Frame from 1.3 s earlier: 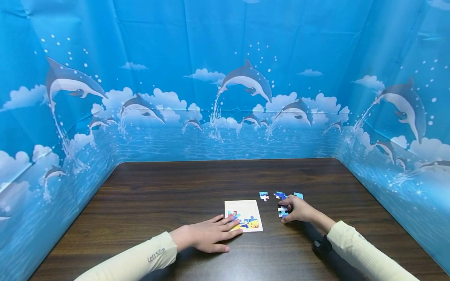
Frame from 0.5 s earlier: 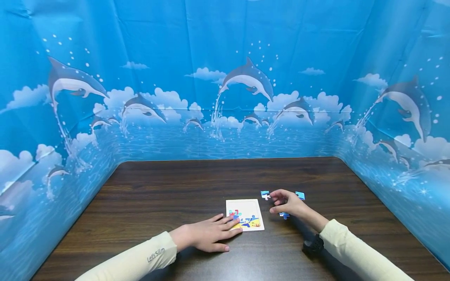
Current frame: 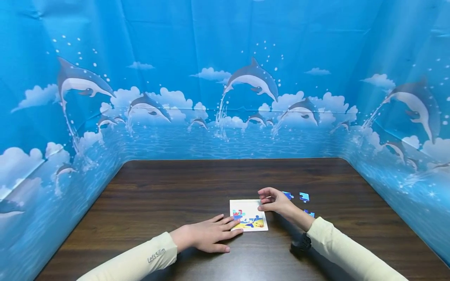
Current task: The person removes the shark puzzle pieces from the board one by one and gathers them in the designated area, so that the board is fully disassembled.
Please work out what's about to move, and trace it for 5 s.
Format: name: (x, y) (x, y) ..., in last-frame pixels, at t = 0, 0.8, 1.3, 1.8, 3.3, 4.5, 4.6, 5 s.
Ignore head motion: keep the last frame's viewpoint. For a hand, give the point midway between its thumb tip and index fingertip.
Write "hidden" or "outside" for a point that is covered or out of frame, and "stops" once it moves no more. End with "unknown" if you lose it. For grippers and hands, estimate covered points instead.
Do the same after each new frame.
red and blue puzzle piece: (238, 214) (238, 214) (238, 214) (238, 214) (237, 209) (270, 198) (272, 198) (273, 203)
right hand: (254, 200) (237, 203) (232, 214) (232, 217) (229, 212) (261, 201) (264, 200) (264, 205)

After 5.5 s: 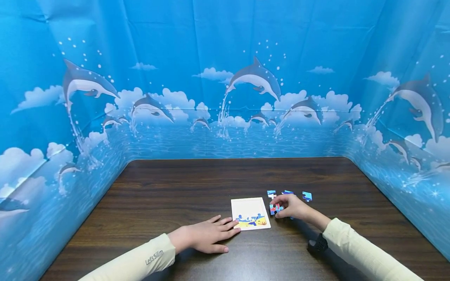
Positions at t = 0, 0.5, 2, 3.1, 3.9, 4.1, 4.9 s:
right hand: (268, 211) (268, 213) (262, 201) (263, 214) (252, 218) (253, 224) (252, 224)

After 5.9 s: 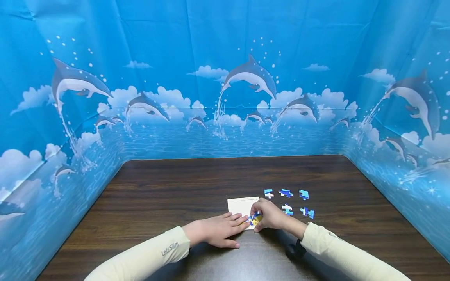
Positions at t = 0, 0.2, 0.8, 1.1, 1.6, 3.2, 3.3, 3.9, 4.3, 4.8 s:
yellow corner puzzle piece with orange fish: (256, 219) (256, 218) (259, 216) (264, 220) (291, 224) (311, 229) stops
right hand: (248, 224) (247, 224) (250, 221) (255, 223) (281, 228) (301, 232) (301, 232) (295, 218) (284, 218) (263, 223)

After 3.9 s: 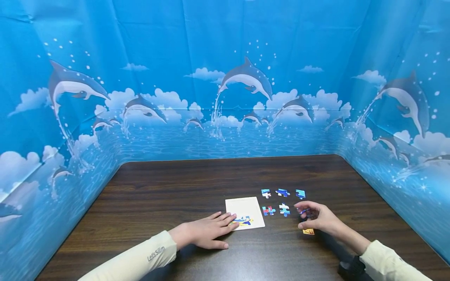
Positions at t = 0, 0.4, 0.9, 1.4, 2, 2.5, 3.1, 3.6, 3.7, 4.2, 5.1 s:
blue, white and yellow edge puzzle piece: (245, 221) (245, 221) (245, 221) (245, 221) (245, 221) (245, 221) (244, 219) (244, 219) (244, 218) (244, 210) (254, 219)
right hand: (292, 216) (281, 217) (260, 222) (247, 217) (241, 212) (239, 222) (240, 223) (239, 223) (240, 223) (237, 214) (247, 223)

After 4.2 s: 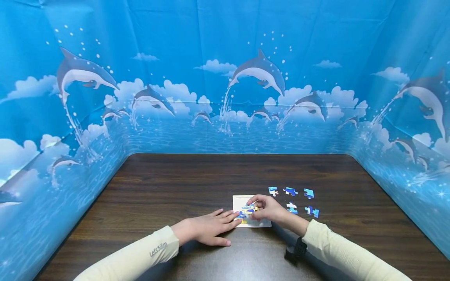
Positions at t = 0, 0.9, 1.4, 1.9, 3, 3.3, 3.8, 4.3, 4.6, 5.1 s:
blue, white and yellow edge puzzle piece: (250, 209) (261, 219) (269, 221) (288, 221) (295, 226) (296, 227) (295, 229) stops
right hand: (243, 212) (254, 222) (262, 225) (280, 223) (290, 228) (290, 228) (288, 227) (267, 210) (253, 207) (239, 205)

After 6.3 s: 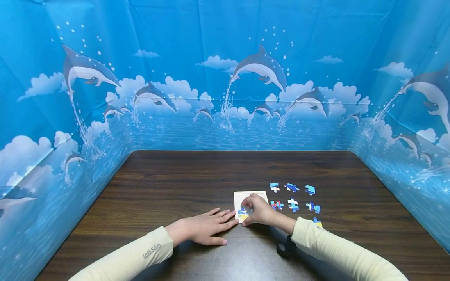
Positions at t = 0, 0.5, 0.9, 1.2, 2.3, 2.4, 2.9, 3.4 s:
yellow and light blue corner puzzle piece: (243, 215) (241, 213) (243, 214) (243, 211) (262, 214) (267, 214) (281, 220) (284, 222)
right hand: (237, 217) (237, 217) (236, 218) (237, 216) (254, 218) (258, 218) (272, 224) (273, 226)

